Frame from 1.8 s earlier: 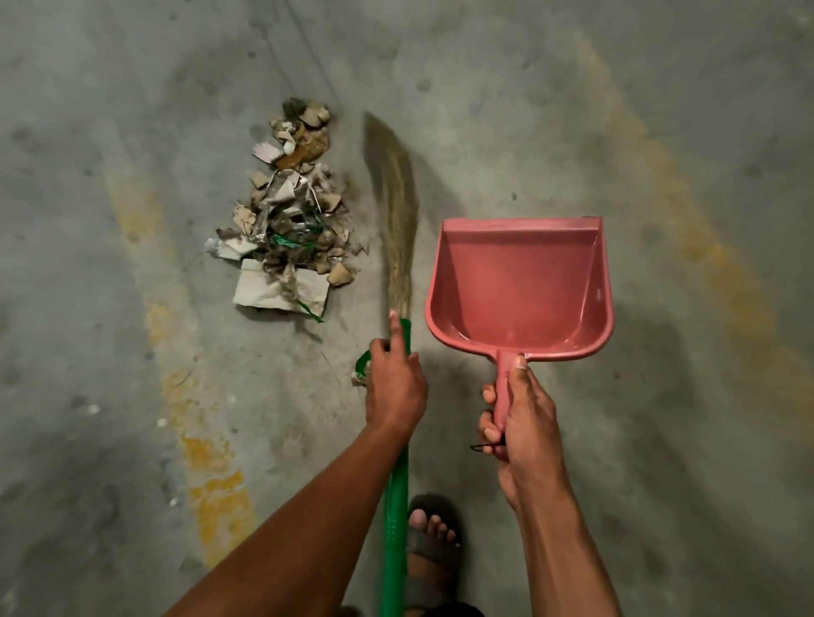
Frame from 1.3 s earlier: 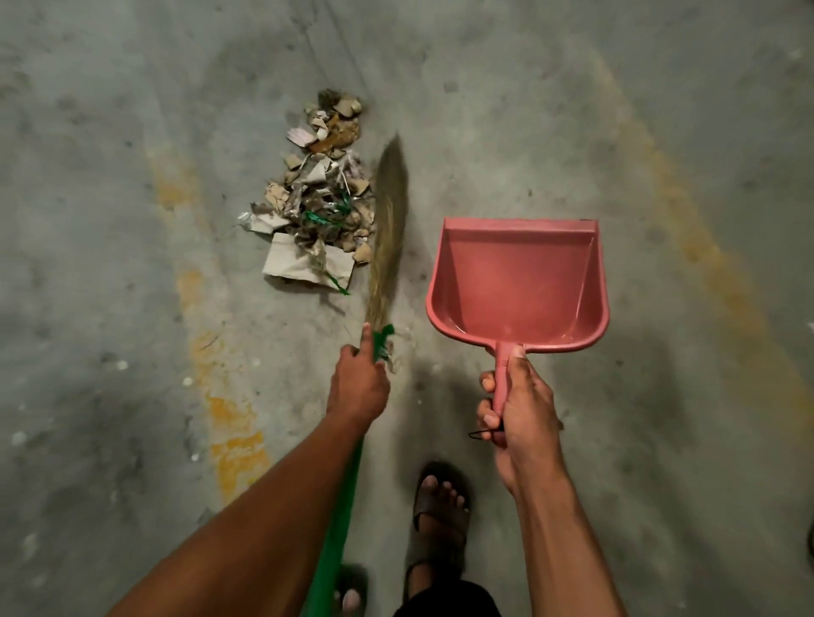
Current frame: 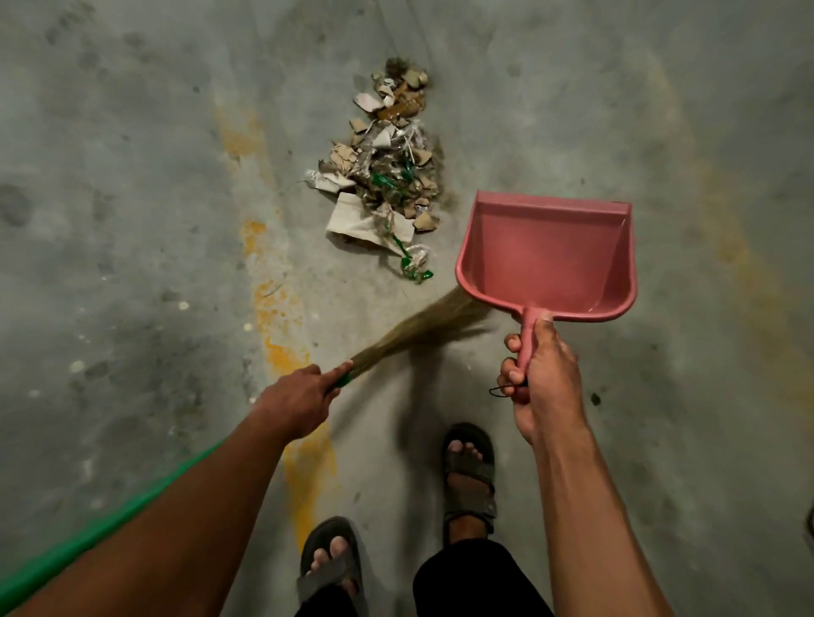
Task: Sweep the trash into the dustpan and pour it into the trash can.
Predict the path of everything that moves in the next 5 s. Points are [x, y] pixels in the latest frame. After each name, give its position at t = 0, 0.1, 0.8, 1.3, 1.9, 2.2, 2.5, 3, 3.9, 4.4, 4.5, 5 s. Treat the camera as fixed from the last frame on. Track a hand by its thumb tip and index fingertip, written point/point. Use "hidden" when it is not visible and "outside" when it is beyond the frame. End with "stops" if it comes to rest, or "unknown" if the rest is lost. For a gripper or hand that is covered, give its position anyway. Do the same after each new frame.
grass broom with green handle: [369, 357] [363, 340] [387, 211] [356, 79] [334, 71] [330, 118] [333, 111] [377, 147] [290, 221] [299, 182] [300, 174] [311, 151]
pink plastic dustpan: [547, 260] [540, 260] [556, 217] [502, 183] [436, 167] [436, 148] [453, 180] [462, 201] [414, 280] [392, 297] [389, 286] [390, 256]
pile of brown cardboard scraps: [396, 93] [396, 93] [396, 93] [396, 93] [396, 93] [423, 132] [429, 157] [437, 171] [433, 165] stops
left hand: [338, 384]/[352, 354] [336, 368]/[347, 337] [368, 248]/[354, 233] [344, 117]/[326, 112] [304, 106]/[307, 87] [283, 136]/[305, 119] [291, 142]/[307, 108] [337, 164]/[357, 145] [270, 275]/[262, 247] [286, 222]/[272, 199] [288, 211]/[275, 187] [295, 185]/[292, 157]
right hand: [545, 313]/[518, 316] [539, 312]/[514, 314] [540, 267]/[516, 272] [498, 226]/[482, 247] [430, 208]/[413, 215] [428, 192]/[411, 199] [441, 222]/[424, 236] [449, 249]/[430, 253] [417, 315]/[399, 331] [401, 326]/[382, 339] [396, 316]/[379, 328] [400, 280]/[389, 297]

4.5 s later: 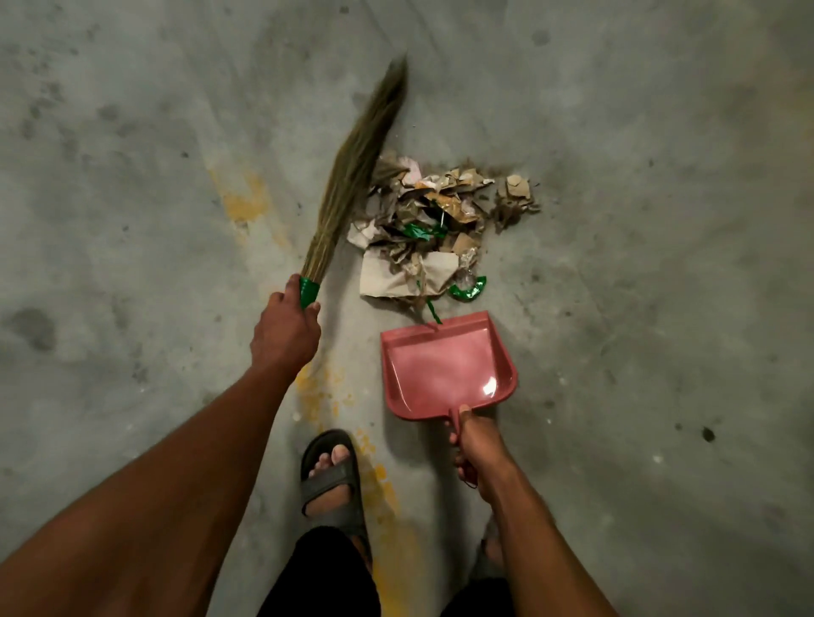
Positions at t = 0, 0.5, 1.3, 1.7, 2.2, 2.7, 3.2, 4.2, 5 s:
grass broom with green handle: [319, 254] [324, 208] [361, 223] [389, 291] [357, 251] [370, 316] [525, 456] outside outside
pink plastic dustpan: [448, 368] [437, 317] [444, 313] [451, 316] [460, 329] [566, 374] [735, 514] outside outside
pile of crumpled paper and green wrappers: [416, 246] [416, 246] [422, 251] [438, 293] [440, 312] [545, 366] [729, 517] outside outside
pile of brown cardboard scraps: [471, 197] [471, 197] [480, 198] [510, 225] [496, 235] [496, 235] [496, 235] [496, 235] hidden
left hand: [315, 302]/[294, 275] [314, 252]/[303, 220] [345, 257]/[338, 228] [366, 324]/[363, 291] [344, 300]/[328, 260] [365, 374]/[338, 331] [512, 523]/[481, 467] outside outside
right hand: [463, 404]/[447, 426] [454, 345]/[446, 369] [469, 347]/[456, 362] [464, 342]/[453, 354] [480, 380]/[460, 391] [598, 457]/[570, 474] outside outside outside

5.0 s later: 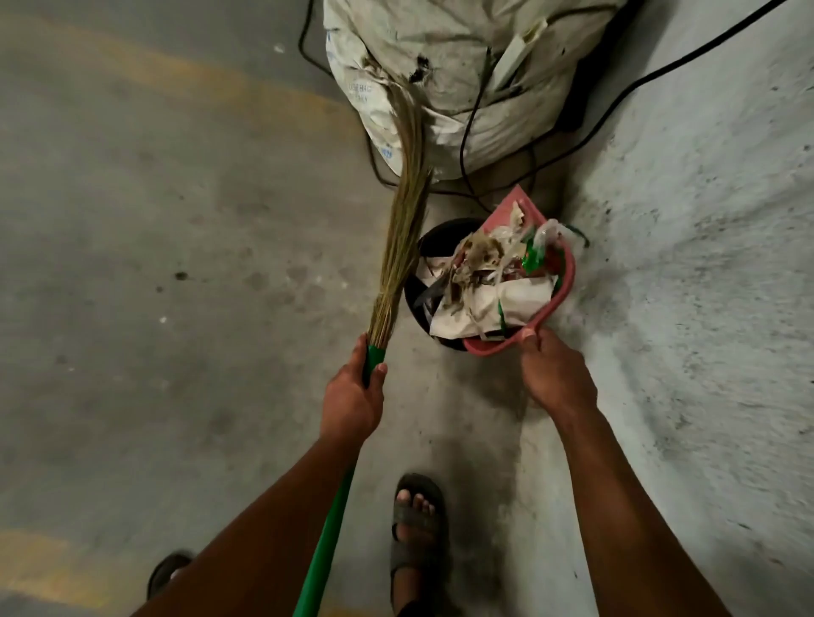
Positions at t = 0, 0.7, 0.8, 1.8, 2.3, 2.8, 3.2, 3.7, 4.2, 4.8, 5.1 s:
grass broom with green handle: [383, 315] [394, 321] [393, 323] [374, 337] [368, 345] [371, 346] [357, 344] [329, 348] [336, 354] [340, 344] [345, 346]
pink plastic dustpan: [513, 277] [524, 287] [524, 288] [541, 269] [549, 159] [508, 260] [514, 255] [499, 281] [492, 271] [510, 264] [518, 259]
pile of crumpled paper and green wrappers: [490, 280] [468, 290] [464, 297] [444, 303] stops
left hand: [381, 361]/[358, 330] [384, 372]/[362, 332] [382, 375]/[362, 335] [360, 391]/[343, 350] [349, 396]/[336, 352] [354, 399]/[338, 356] [340, 397]/[322, 353] [326, 399]/[300, 359] [333, 408]/[307, 368] [337, 394]/[312, 354] [340, 399]/[315, 357]
right hand: [529, 321]/[526, 330] [519, 328]/[545, 339] [519, 331]/[547, 338] [538, 324]/[569, 331] [549, 257]/[560, 251] [514, 338]/[523, 330] [520, 305]/[530, 310] [505, 340]/[513, 341] [491, 325]/[505, 332] [492, 335]/[503, 330] [513, 321]/[523, 324]

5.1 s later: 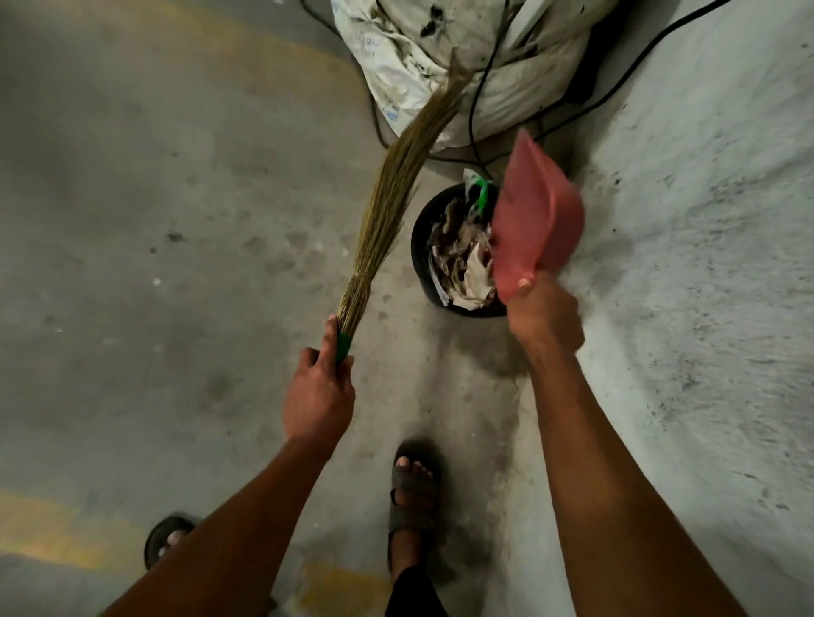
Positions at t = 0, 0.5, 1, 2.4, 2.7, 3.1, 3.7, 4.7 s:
grass broom with green handle: [354, 303] [351, 278] [343, 221] [329, 248] [349, 250] [360, 264] [342, 263] [339, 289]
pink plastic dustpan: [534, 216] [565, 175] [573, 202] [500, 215] [511, 219] [584, 190] [523, 191] [494, 227]
left hand: [348, 356]/[323, 313] [328, 313]/[325, 278] [305, 256]/[309, 212] [305, 294]/[297, 251] [324, 295]/[315, 251] [332, 305]/[328, 262] [315, 308]/[308, 266] [323, 333]/[310, 297]
right hand: [527, 280]/[535, 285] [557, 254]/[559, 256] [563, 280]/[563, 287] [504, 289]/[512, 280] [516, 291]/[527, 284] [576, 275]/[579, 279] [513, 282]/[525, 272] [471, 314]/[488, 296]

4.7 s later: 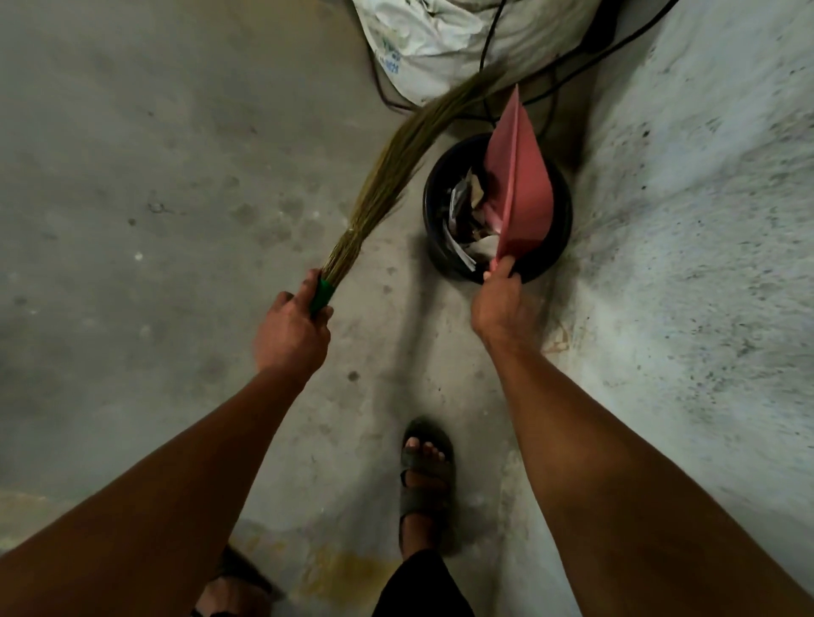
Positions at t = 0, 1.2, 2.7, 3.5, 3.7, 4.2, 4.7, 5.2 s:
grass broom with green handle: [342, 256] [345, 267] outside outside outside outside outside outside
pink plastic dustpan: [516, 182] [519, 181] outside outside outside outside outside outside
left hand: [326, 306]/[310, 265] [330, 315]/[314, 276] outside outside outside outside outside outside
right hand: [490, 282]/[509, 262] [501, 282]/[520, 270] outside outside outside outside outside outside

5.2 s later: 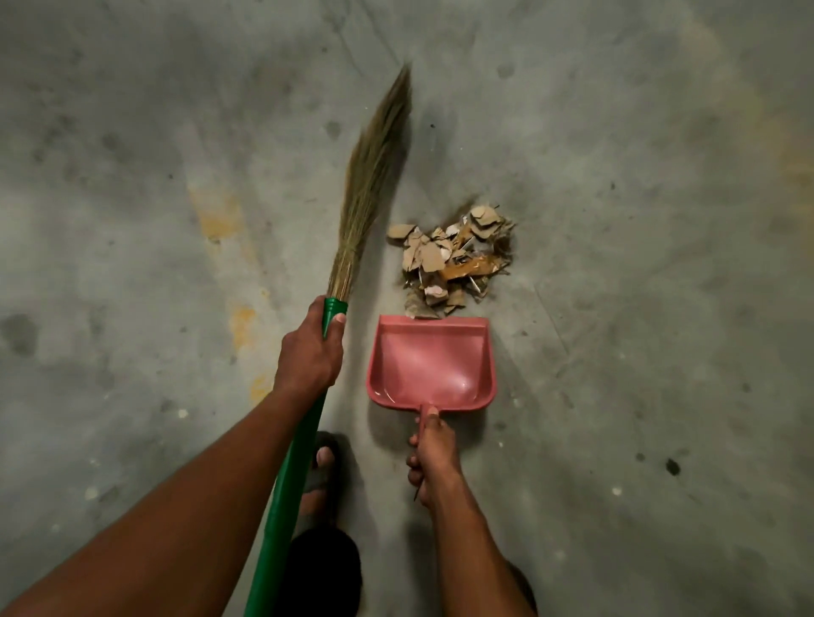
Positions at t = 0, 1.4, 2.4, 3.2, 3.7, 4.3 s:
grass broom with green handle: [341, 274] [407, 298] [367, 287] [406, 319] [442, 312] [437, 342]
pink plastic dustpan: [432, 364] [523, 326] [487, 309] [547, 370] [573, 339] [565, 368]
pile of brown cardboard scraps: [453, 258] [507, 317] [476, 310] [532, 370] [559, 338] [551, 369]
left hand: [339, 313]/[324, 291] [375, 310]/[383, 291] [343, 312]/[339, 294] [379, 344]/[379, 324] [418, 329]/[417, 312] [406, 360]/[409, 340]
right hand: [431, 404]/[412, 424] [543, 371]/[533, 373] [529, 344]/[522, 356] [587, 430]/[576, 427] [629, 389]/[615, 399] [619, 425]/[610, 422]

